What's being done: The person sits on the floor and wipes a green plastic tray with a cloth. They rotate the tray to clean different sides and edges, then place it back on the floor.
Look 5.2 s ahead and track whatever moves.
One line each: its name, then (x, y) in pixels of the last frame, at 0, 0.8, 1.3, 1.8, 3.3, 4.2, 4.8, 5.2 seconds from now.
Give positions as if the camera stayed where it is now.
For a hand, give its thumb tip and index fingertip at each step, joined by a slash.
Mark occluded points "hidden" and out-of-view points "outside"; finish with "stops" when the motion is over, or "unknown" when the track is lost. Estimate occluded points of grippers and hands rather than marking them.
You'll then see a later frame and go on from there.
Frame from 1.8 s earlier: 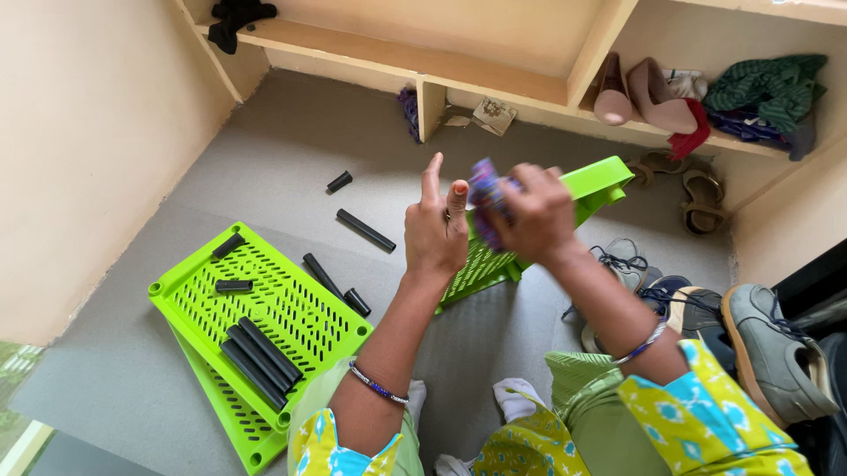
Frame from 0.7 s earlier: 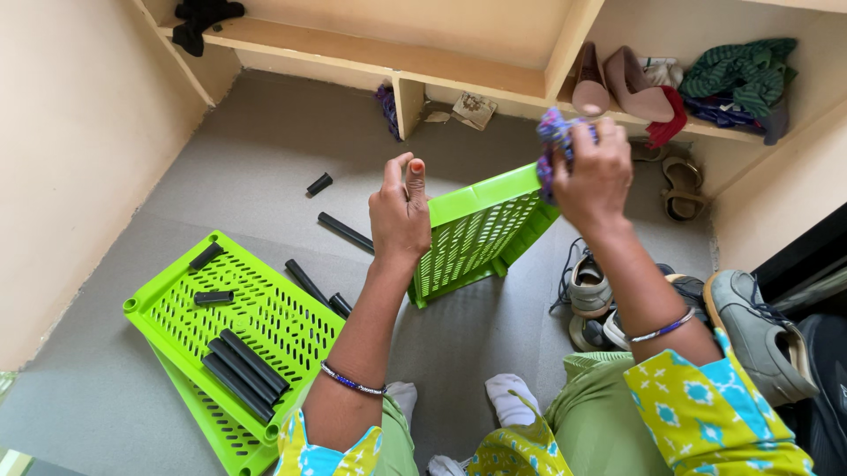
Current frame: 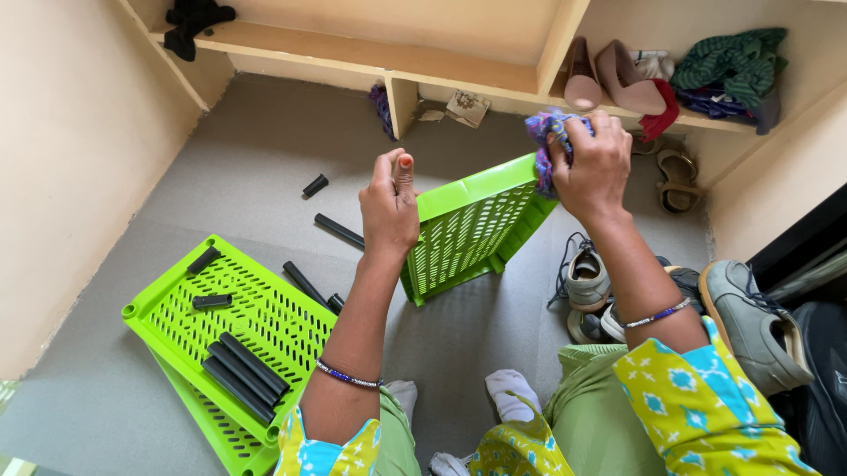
green perforated plastic tray: (474, 227) (475, 227) (477, 216) (490, 213) (472, 213) (471, 199) (474, 198) (467, 188)
purple patterned cloth: (552, 138) (535, 139) (475, 144) (524, 129) (546, 187) (414, 260) (481, 167) (411, 263)
left hand: (408, 155)/(406, 155) (425, 154)/(419, 177) (464, 207)/(465, 148) (473, 218)/(473, 151) (454, 163)/(446, 144) (439, 166)/(421, 146) (457, 165)/(434, 148) (444, 163)/(426, 147)
right hand: (548, 139)/(562, 129) (534, 142)/(545, 127) (482, 167)/(478, 143) (516, 150)/(518, 132) (554, 175)/(553, 177) (427, 253)/(427, 234) (420, 219)/(434, 178) (427, 248)/(415, 221)

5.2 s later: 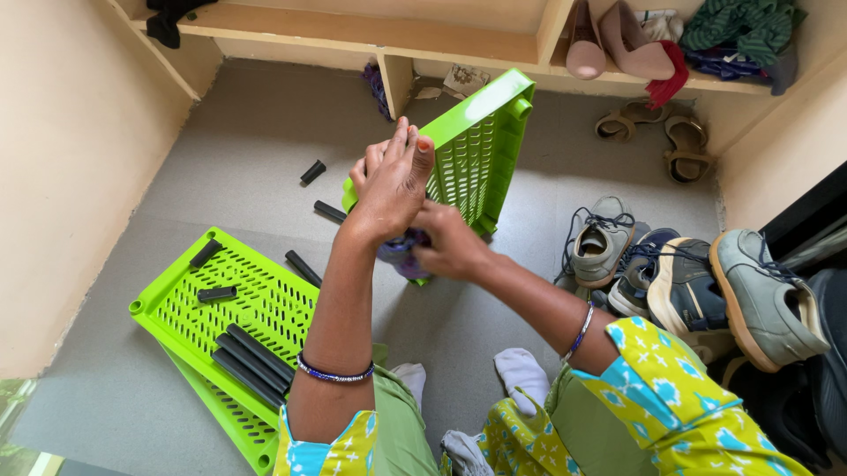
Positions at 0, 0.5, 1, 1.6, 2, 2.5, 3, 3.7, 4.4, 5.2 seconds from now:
green perforated plastic tray: (457, 172) (449, 195) (447, 204) (463, 210) (461, 209) (458, 206) (464, 203) (468, 198) (460, 212) (455, 206)
purple patterned cloth: (404, 253) (481, 164) (461, 188) (464, 139) (414, 145) (436, 132) (504, 100) (481, 112) (472, 119) (465, 116)
left hand: (428, 148)/(413, 130) (431, 146)/(428, 133) (434, 149)/(430, 132) (400, 193)/(407, 138) (393, 194)/(399, 140) (398, 202)/(407, 147) (394, 204)/(406, 147) (427, 211)/(432, 163) (547, 388)/(568, 381) (528, 320)/(556, 306)
right hand: (419, 237)/(405, 210) (493, 145)/(521, 131) (482, 177)/(461, 150) (494, 148)/(486, 125) (413, 169)/(415, 145) (443, 145)/(446, 122) (507, 109)/(509, 101) (488, 121)/(487, 113) (486, 124)/(485, 115) (480, 120)/(479, 110)

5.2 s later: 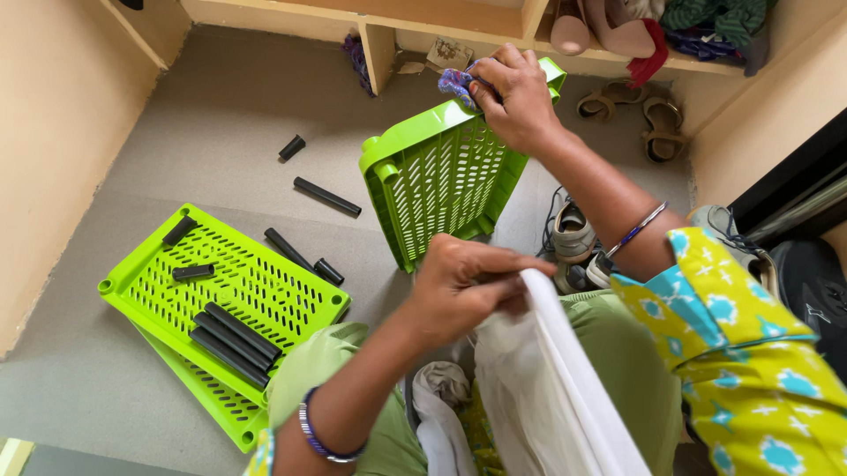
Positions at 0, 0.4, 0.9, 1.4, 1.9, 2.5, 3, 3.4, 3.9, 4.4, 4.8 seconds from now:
left hand: (523, 284)/(552, 269) (673, 369)/(718, 304) (647, 333)/(670, 309) (461, 396)/(455, 370) (452, 447)/(443, 445) (317, 306)/(321, 314) (486, 434)/(508, 432) (310, 283)/(328, 280) (404, 414)/(421, 394) (371, 401)/(377, 373) (530, 314)/(545, 300)

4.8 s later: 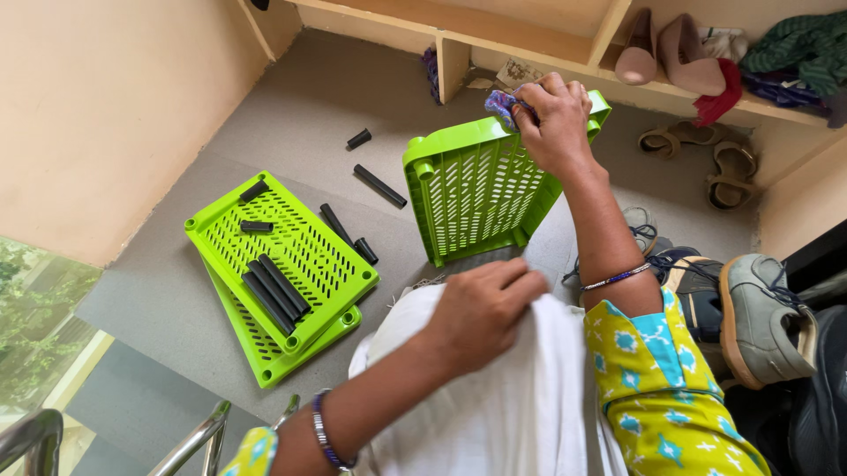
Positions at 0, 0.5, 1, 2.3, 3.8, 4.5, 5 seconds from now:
green perforated plastic tray: (490, 185) (483, 186) (483, 184) (485, 182) (478, 205) (472, 177) (458, 183)
purple patterned cloth: (504, 107) (500, 109) (500, 98) (488, 107) (494, 145) (580, 138) (461, 121)
left hand: (520, 310)/(536, 299) (511, 431)/(518, 424) (456, 134)/(428, 105) (447, 119)/(440, 134) (487, 142)/(458, 143) (383, 113)/(385, 115) (402, 117)/(397, 118)
right hand: (517, 110)/(518, 101) (513, 110)/(513, 103) (513, 106)/(514, 97) (480, 117)/(484, 103) (506, 113)/(504, 132) (583, 117)/(584, 126) (443, 136)/(449, 113)

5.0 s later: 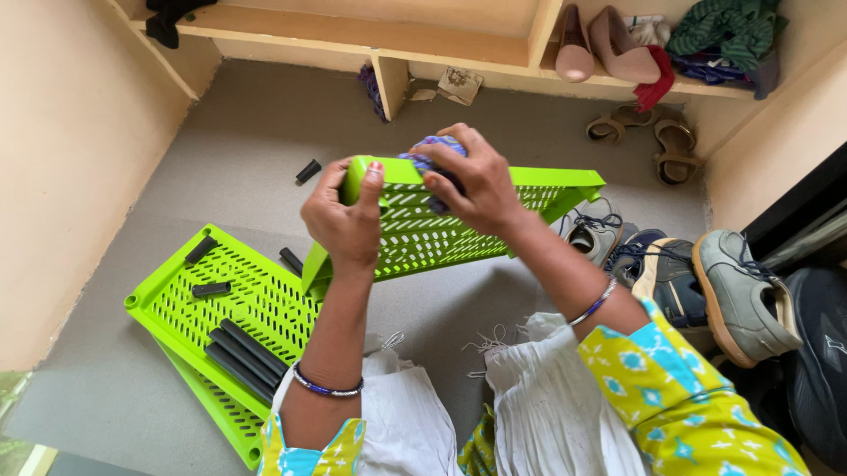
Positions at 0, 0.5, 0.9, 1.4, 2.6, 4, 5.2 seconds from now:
green perforated plastic tray: (443, 225) (454, 222) (422, 237) (412, 232) (485, 228) (475, 232) (464, 210)
purple patterned cloth: (437, 159) (531, 163) (449, 168) (531, 103) (474, 142) (457, 146) (543, 159)
left hand: (372, 165)/(364, 164) (351, 159)/(319, 136) (424, 200)/(430, 193) (409, 197)/(415, 195) (453, 190)/(451, 174) (424, 171)/(428, 176) (376, 140)/(352, 141)
right hand: (421, 178)/(422, 151) (531, 178)/(524, 157) (446, 188)/(442, 182) (517, 119)/(524, 113) (472, 143)/(474, 139) (446, 159)/(450, 149) (508, 178)/(523, 158)

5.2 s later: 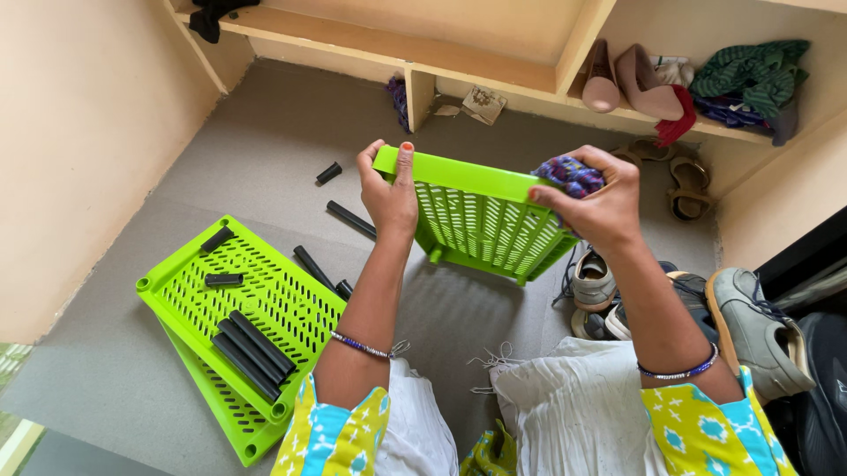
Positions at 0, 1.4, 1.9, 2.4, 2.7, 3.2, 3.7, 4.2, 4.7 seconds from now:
green perforated plastic tray: (487, 218) (416, 260) (402, 243) (392, 233) (398, 227) (397, 219) (405, 219) stops
purple patterned cloth: (569, 176) (425, 176) (399, 180) (450, 273) (391, 224) (437, 268) (380, 260) (442, 296) (413, 283)
left hand: (409, 145)/(384, 144) (411, 187)/(388, 161) (392, 213)/(346, 154) (374, 218)/(333, 154) (376, 204)/(338, 145) (381, 205)/(347, 138) (385, 197)/(349, 132) (380, 190)/(343, 133) (384, 187)/(349, 127)
right hand: (534, 191)/(549, 173) (430, 198)/(421, 179) (398, 200)/(401, 181) (441, 274)/(451, 264) (381, 253)/(381, 223) (431, 271)/(437, 250) (382, 281)/(386, 261) (441, 307)/(444, 301) (415, 289)/(413, 292)

